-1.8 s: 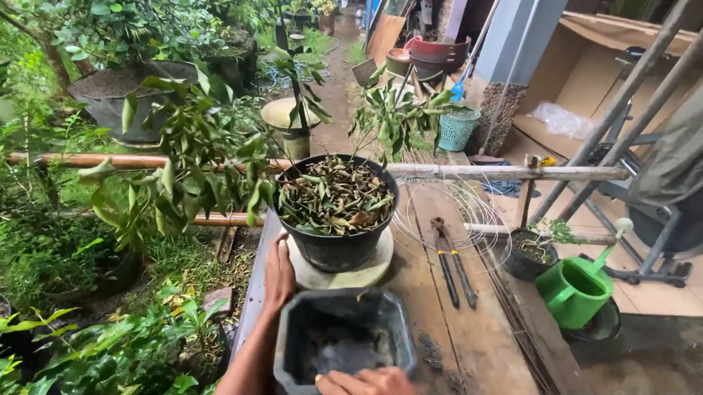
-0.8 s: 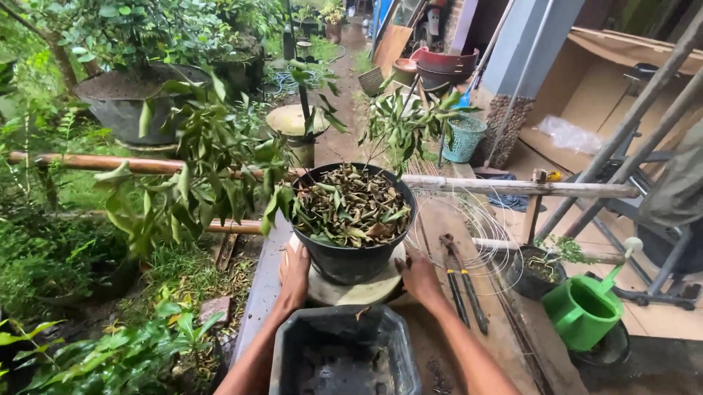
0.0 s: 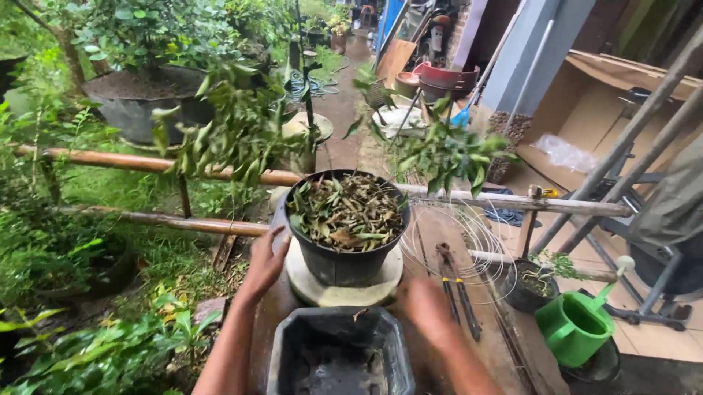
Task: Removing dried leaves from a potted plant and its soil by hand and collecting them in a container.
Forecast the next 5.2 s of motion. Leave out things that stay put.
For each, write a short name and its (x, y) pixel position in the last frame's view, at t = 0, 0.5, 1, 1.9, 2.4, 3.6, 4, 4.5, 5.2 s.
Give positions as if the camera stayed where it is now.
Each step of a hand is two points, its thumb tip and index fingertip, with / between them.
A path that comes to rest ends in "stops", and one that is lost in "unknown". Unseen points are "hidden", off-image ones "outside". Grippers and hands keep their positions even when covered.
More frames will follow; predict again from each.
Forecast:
black octagonal plastic container: (341, 360) (341, 360) (344, 366) (343, 338) stops
left hand: (289, 239)/(284, 227) (309, 282)/(297, 268) (313, 311)/(305, 306) (319, 283)/(314, 279) (289, 239)/(279, 233) (285, 259)/(282, 208) (288, 258)/(303, 230) (303, 256)/(295, 215) (332, 258)/(321, 220)
right hand: (401, 290)/(410, 299) (372, 236)/(371, 233) (384, 242)/(383, 238) (355, 239)/(350, 218) (378, 227)/(377, 226) (311, 233)/(316, 239) (342, 244)/(347, 246) (316, 231)/(306, 225) (339, 239)/(345, 226)

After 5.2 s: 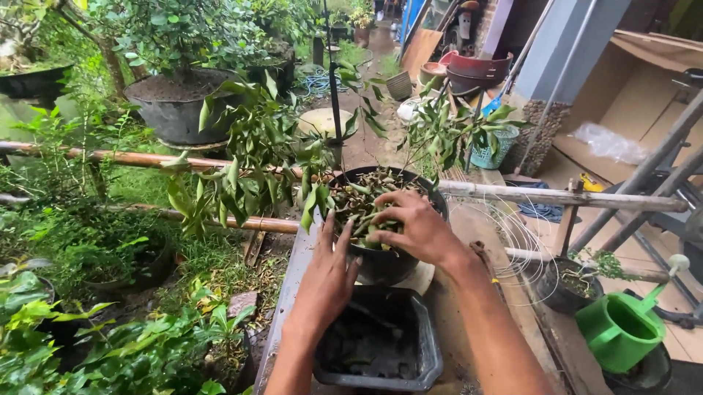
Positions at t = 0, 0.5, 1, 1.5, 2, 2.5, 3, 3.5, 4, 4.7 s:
broad green leaf: hidden hidden hidden hidden hidden (404, 206) (392, 325) hidden hidden hidden
left hand: (362, 260)/(351, 221) (369, 261)/(361, 230) (372, 263)/(370, 236) (371, 264)/(367, 234) (371, 267)/(367, 243) (370, 269)/(366, 235) (370, 268)/(354, 226) (365, 268)/(352, 228) (369, 259)/(358, 230) (351, 262)/(334, 216)
right hand: (370, 241)/(375, 228) (380, 198)/(387, 198) (394, 215)/(393, 194) (427, 210)/(427, 198) (405, 241)/(405, 230) (400, 219)/(404, 217) (399, 317)/(394, 316) (397, 211)/(398, 206) (401, 211)/(402, 205) (402, 240)/(401, 225)

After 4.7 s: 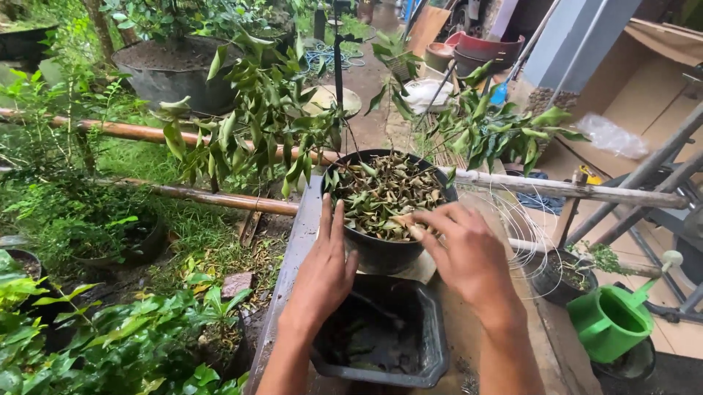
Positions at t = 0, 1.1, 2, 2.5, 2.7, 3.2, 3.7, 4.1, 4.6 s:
left hand: (357, 252)/(341, 203) (348, 257)/(340, 201) (355, 265)/(352, 205) (355, 262)/(345, 202) (354, 255)/(342, 201) (353, 261)/(353, 203) (360, 258)/(364, 214) stops
right hand: (415, 232)/(414, 216) (357, 221)/(373, 182) (368, 230)/(371, 202) (374, 225)/(367, 215) (363, 241)/(361, 234) (408, 208)/(405, 202) (413, 234)/(405, 225) (394, 221)/(395, 218) (392, 211)/(389, 205)

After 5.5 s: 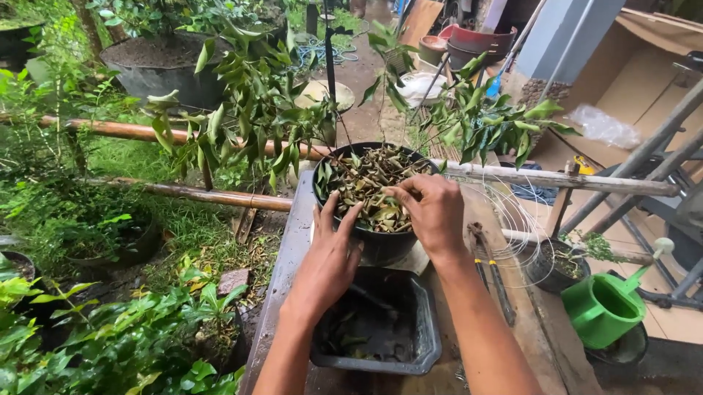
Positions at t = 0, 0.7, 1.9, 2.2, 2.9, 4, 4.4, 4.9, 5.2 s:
small green leaf: (388, 192) (380, 260) hidden hidden hidden hidden hidden hidden hidden
small yellow-green leaf: hidden (386, 214) (386, 274) hidden hidden hidden hidden hidden hidden
pale curled leaf: hidden hidden hidden hidden hidden (387, 198) (387, 287) hidden hidden
left hand: (360, 247)/(361, 205) (358, 250)/(362, 206) (368, 242)/(350, 193) (372, 239)/(345, 198) (364, 230)/(331, 192) (365, 238)/(347, 201) (365, 234)/(335, 195) (366, 238)/(345, 203) (365, 240)/(346, 202)
right hand: (385, 188)/(396, 197) (377, 250)/(387, 257) (393, 268)/(397, 263) (396, 301)/(391, 284) (389, 200)/(394, 192) (397, 199)/(403, 193) (389, 290)/(392, 283) (386, 204)/(383, 184) (380, 201)/(388, 193)

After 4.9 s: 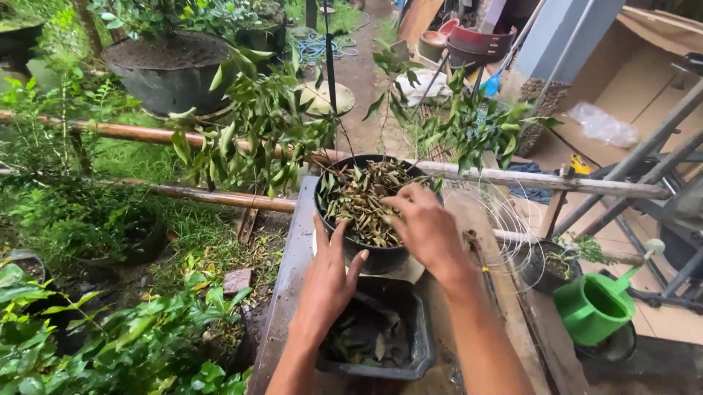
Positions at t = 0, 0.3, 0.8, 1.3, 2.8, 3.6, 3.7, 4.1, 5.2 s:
left hand: (366, 254)/(346, 220) (366, 256)/(348, 219) (366, 257)/(347, 218) (364, 251)/(340, 211) (344, 245)/(321, 210) (318, 245)/(311, 216) (315, 246)/(309, 216) (329, 245)/(315, 205) (368, 252)/(354, 218)
right hand: (385, 221)/(383, 202) (380, 217)/(387, 210) (398, 212)/(401, 208) (386, 304)/(389, 300) (373, 213)/(375, 190) (343, 243)/(348, 233) (357, 248)/(361, 241) (356, 230)/(331, 212) (384, 218)/(376, 204)

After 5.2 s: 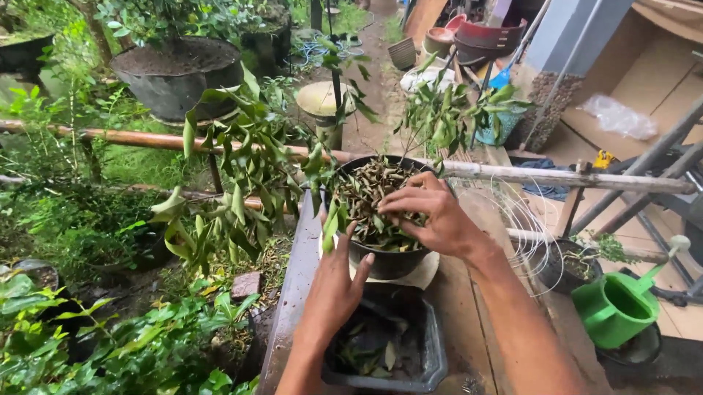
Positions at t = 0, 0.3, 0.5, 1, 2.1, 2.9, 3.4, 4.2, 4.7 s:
dull green curled leaf: hidden hidden hidden hidden hidden hidden (420, 237) (395, 325) hidden
left hand: (372, 259)/(357, 224) (374, 262)/(351, 214) (375, 263)/(356, 215) (375, 264)/(362, 225) (377, 274)/(351, 216) stops
right hand: (388, 223)/(379, 209) (382, 244)/(375, 195) (395, 226)/(377, 202) (383, 239)/(382, 194) (404, 229)/(387, 209) (407, 215)/(401, 194) (417, 239)/(419, 220) (406, 317)/(407, 313) (374, 232)/(385, 219)

